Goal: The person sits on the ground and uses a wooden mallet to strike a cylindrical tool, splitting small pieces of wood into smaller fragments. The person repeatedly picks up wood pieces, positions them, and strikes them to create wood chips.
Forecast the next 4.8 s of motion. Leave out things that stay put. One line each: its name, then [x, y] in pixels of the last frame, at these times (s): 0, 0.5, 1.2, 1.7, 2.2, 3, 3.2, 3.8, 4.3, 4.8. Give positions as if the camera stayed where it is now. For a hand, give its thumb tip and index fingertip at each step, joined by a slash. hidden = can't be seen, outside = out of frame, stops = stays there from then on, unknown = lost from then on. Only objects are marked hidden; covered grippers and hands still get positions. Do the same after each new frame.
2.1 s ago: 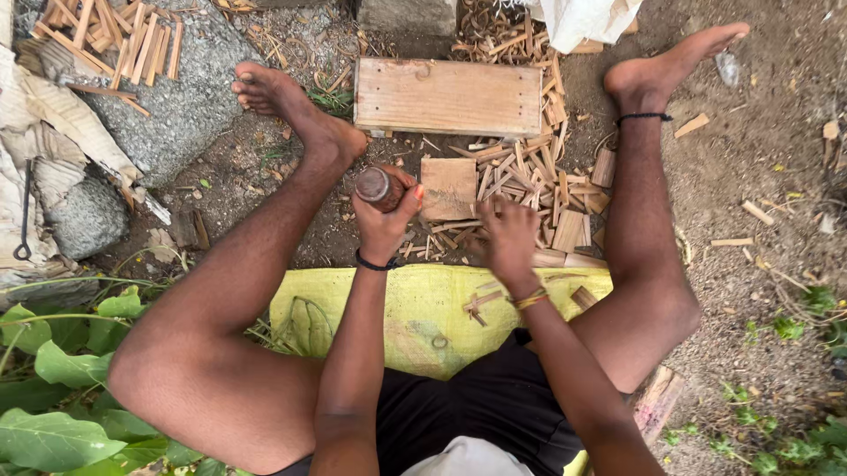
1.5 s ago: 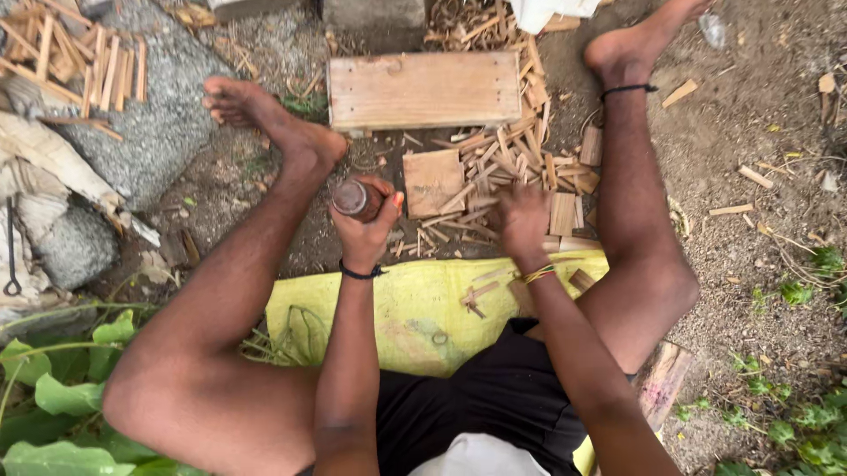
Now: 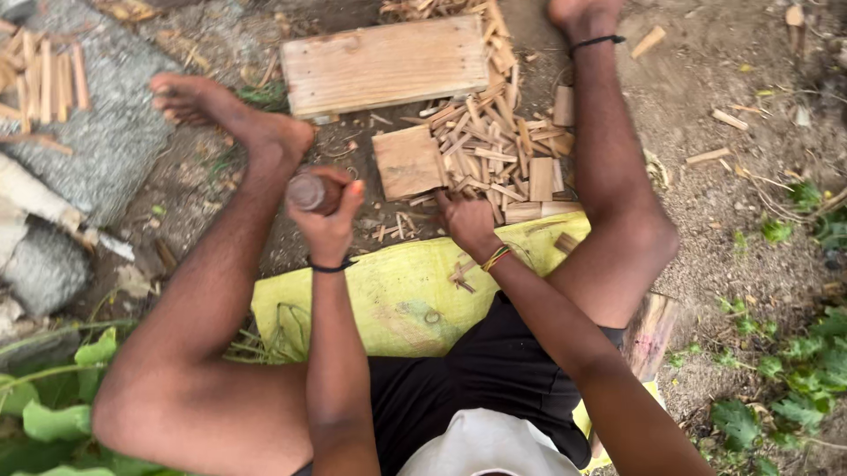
wooden-handled chisel: [312, 193] [322, 192] [322, 195] [334, 186] [322, 197] [350, 198] [360, 200] [349, 196] [363, 202] [336, 195]
flat rectangular wood piece: hidden hidden hidden hidden hidden [466, 185] [464, 188] [491, 176] [504, 193] [691, 102]
left hand: [361, 184]/[343, 182] [368, 184]/[348, 181] [365, 184]/[344, 181] [374, 181]/[351, 173] [363, 187]/[344, 182] [385, 187]/[368, 187] [391, 191]/[374, 189] [389, 191]/[371, 191] [402, 197]/[386, 193] [378, 189]/[358, 183]
right hand: [436, 216]/[445, 200] [498, 154]/[496, 131] [499, 178]/[498, 171] [471, 178]/[485, 144] [500, 140]/[510, 118] [450, 200]/[475, 166] [451, 204]/[483, 189] [486, 199]/[483, 184] [482, 197]/[483, 198] [701, 166]/[664, 127]

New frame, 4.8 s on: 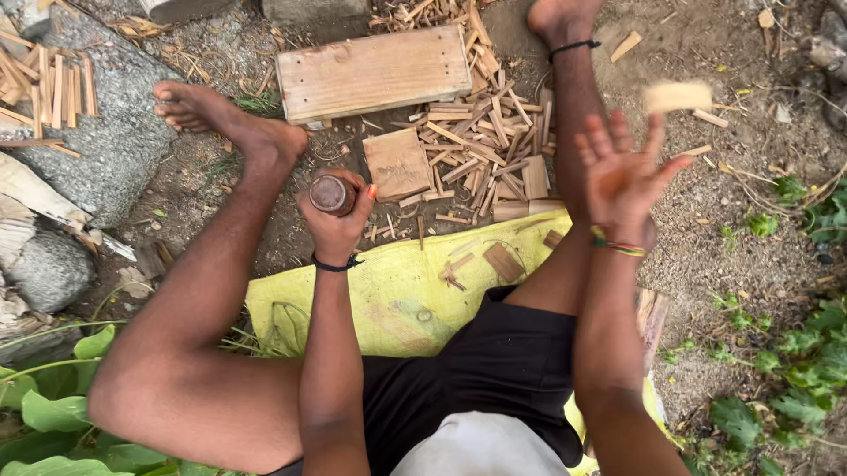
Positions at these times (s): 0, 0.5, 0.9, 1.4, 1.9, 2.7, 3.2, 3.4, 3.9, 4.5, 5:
wooden-handled chisel: [332, 196] [370, 194] [354, 200] [395, 230] [391, 228] [356, 215] [385, 214] [407, 214] [443, 219] [425, 214] [401, 200]
flat rectangular wood piece: [535, 176] [534, 180] [534, 176] [524, 214] [805, 219] [714, 150] stops
short flat wood piece: [511, 209] [511, 209] [511, 209] [511, 209] [511, 209] [511, 209] [505, 210] [494, 220] [472, 240] [452, 243] [434, 218]
thin wood strip: hidden hidden hidden hidden hidden hidden hidden hidden hidden [482, 255] [497, 134]
left hand: [372, 189]/[353, 183] [409, 189]/[391, 187] [389, 188]/[371, 183] [431, 227]/[409, 220] [428, 229]/[412, 226] [391, 200]/[371, 195] [413, 209]/[394, 200] [437, 216]/[415, 203] [464, 241]/[449, 203] [454, 242]/[449, 217] [434, 211]/[420, 199]
right hand: [688, 155]/[651, 120] [539, 168]/[550, 163] [528, 176]/[545, 156] [533, 207]/[544, 177] [653, 211]/[640, 190] [515, 191]/[537, 161] [505, 209]/[512, 203] [480, 230]/[491, 227] [455, 255]/[464, 219] [502, 228]/[480, 199] [496, 149]/[509, 128]

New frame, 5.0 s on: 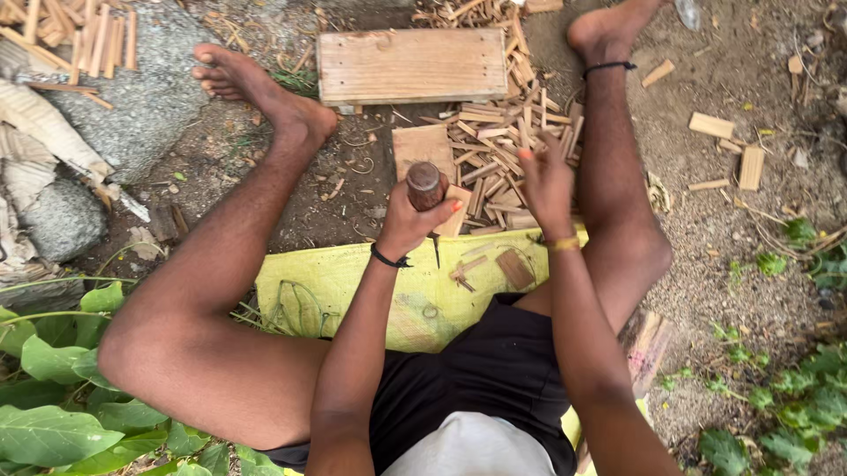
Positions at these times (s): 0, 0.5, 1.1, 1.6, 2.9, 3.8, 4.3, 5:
wooden-handled chisel: [425, 189] [447, 192] [349, 327] [421, 186] [447, 131] [436, 134] [476, 118] [497, 150]
short flat wood piece: [454, 212] [474, 204] [450, 285] [471, 175] hidden hidden hidden hidden
left hand: [456, 203]/[443, 190] [473, 207]/[462, 183] [403, 325]/[378, 289] [480, 177]/[449, 150] [485, 137]/[460, 104] [474, 148]/[457, 130] [506, 148]/[502, 112] [509, 179]/[508, 149]
right hand: [521, 151]/[536, 133] [471, 226]/[471, 203] [461, 294]/[461, 284] [468, 180]/[465, 176] [436, 162]/[430, 146] [663, 243]/[663, 240] [630, 353]/[683, 361] [586, 386]/[633, 392]

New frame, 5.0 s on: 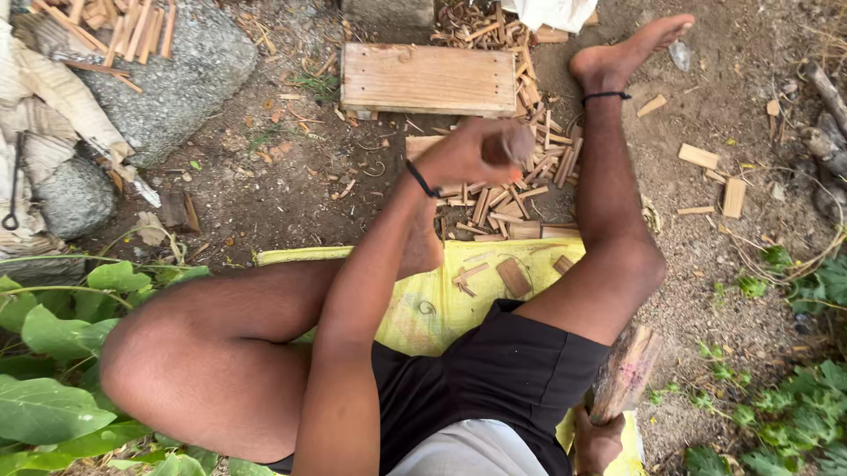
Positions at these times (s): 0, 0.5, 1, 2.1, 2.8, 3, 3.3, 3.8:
wooden-handled chisel: [507, 147] [447, 108] [473, 110] [496, 134] [481, 129] [477, 127] [470, 125] [505, 148]
club-shaped wooden mallet: [626, 370] [802, 358] [699, 162] [706, 88] [552, 104] [539, 135] [610, 94] [615, 125]
left hand: [516, 174]/[517, 147] [480, 126]/[468, 116] [499, 135]/[490, 121] [513, 158]/[512, 124] [492, 153]/[486, 118] [493, 157]/[493, 112] [492, 150]/[486, 124] [511, 171]/[513, 135]
right hand: [574, 391]/[618, 399] [712, 365]/[709, 367] [626, 249]/[716, 210] [641, 176]/[767, 112] [597, 191]/[659, 85] [590, 211]/[627, 103] [619, 197]/[696, 115] [623, 216]/[696, 153]

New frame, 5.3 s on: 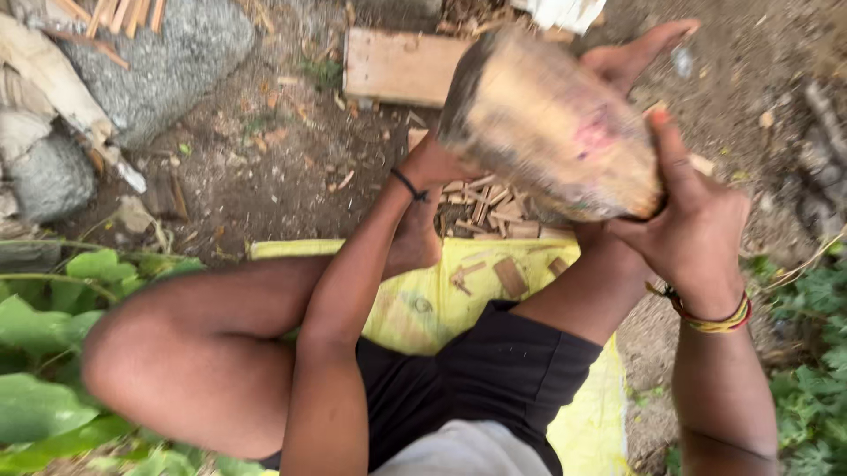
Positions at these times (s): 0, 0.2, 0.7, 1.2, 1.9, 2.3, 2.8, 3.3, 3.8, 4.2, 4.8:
wooden-handled chisel: hidden [457, 161] [402, 131] [369, 143] [351, 136] [355, 135] [357, 150] [392, 155] [397, 151] [431, 170] [425, 164]
club-shaped wooden mallet: [556, 128] [556, 134] [543, 162] stops
short flat wood piece: hidden hidden hidden [442, 170] [437, 162] [434, 167] [652, 120] hidden hidden hidden hidden
small wood piece: hidden hidden hidden hidden hidden hidden hidden hidden [491, 219] [485, 226] [481, 201]
left hand: [481, 174]/[474, 139] [482, 176]/[477, 146] [450, 143]/[439, 131] [421, 141]/[403, 129] [405, 135]/[385, 120] [408, 138]/[390, 123] [406, 144]/[390, 131] [443, 154]/[429, 142] [439, 151]/[424, 141] [466, 173]/[448, 149] [456, 176]/[440, 148]
right hand: [607, 213]/[657, 107] [601, 223]/[652, 125] [552, 219]/[579, 186] [443, 164]/[435, 189] [429, 169]/[433, 176] [439, 174]/[441, 168] [593, 139]/[571, 131] [509, 244]/[509, 231] [494, 231]/[496, 204] [499, 231]/[485, 205] [487, 210]/[489, 197]

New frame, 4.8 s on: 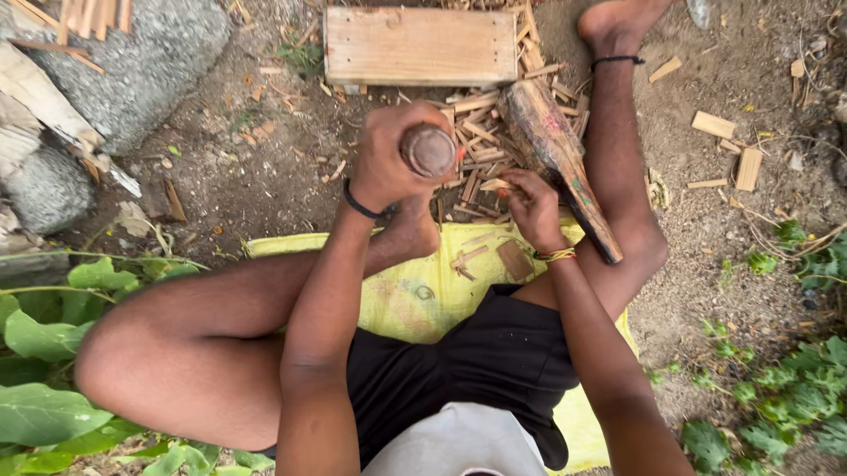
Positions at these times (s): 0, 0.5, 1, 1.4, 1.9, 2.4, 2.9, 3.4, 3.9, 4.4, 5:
wooden-handled chisel: [427, 152] [366, 134] [383, 130] [442, 123] [523, 169] [487, 115] [515, 136] [476, 70] [491, 88] [507, 101] [517, 108]
club-shaped wooden mallet: [548, 138] [548, 138] [548, 138] [548, 138] [562, 136] [553, 133] [559, 130] [558, 132] [786, 122] [793, 149] [679, 111]
small wood piece: [495, 184] [457, 156] [443, 149] hidden hidden hidden hidden hidden hidden hidden hidden
left hand: [461, 163]/[443, 134] [412, 121]/[395, 112] [423, 123]/[401, 109] [486, 127]/[459, 95] [536, 184]/[532, 140] [521, 134]/[503, 111] [536, 163]/[530, 127] [505, 109]/[497, 92] [517, 110]/[510, 75] [528, 127]/[526, 91] [532, 139]/[530, 102]
right hand: [501, 193]/[504, 179] [462, 161]/[465, 162] [450, 157]/[450, 150] [507, 150]/[512, 139] [546, 180]/[589, 137] [547, 189]/[591, 136] [547, 186]/[592, 132] [559, 185]/[597, 129] [656, 180]/[748, 139] [686, 185]/[749, 163] [648, 198]/[783, 111]

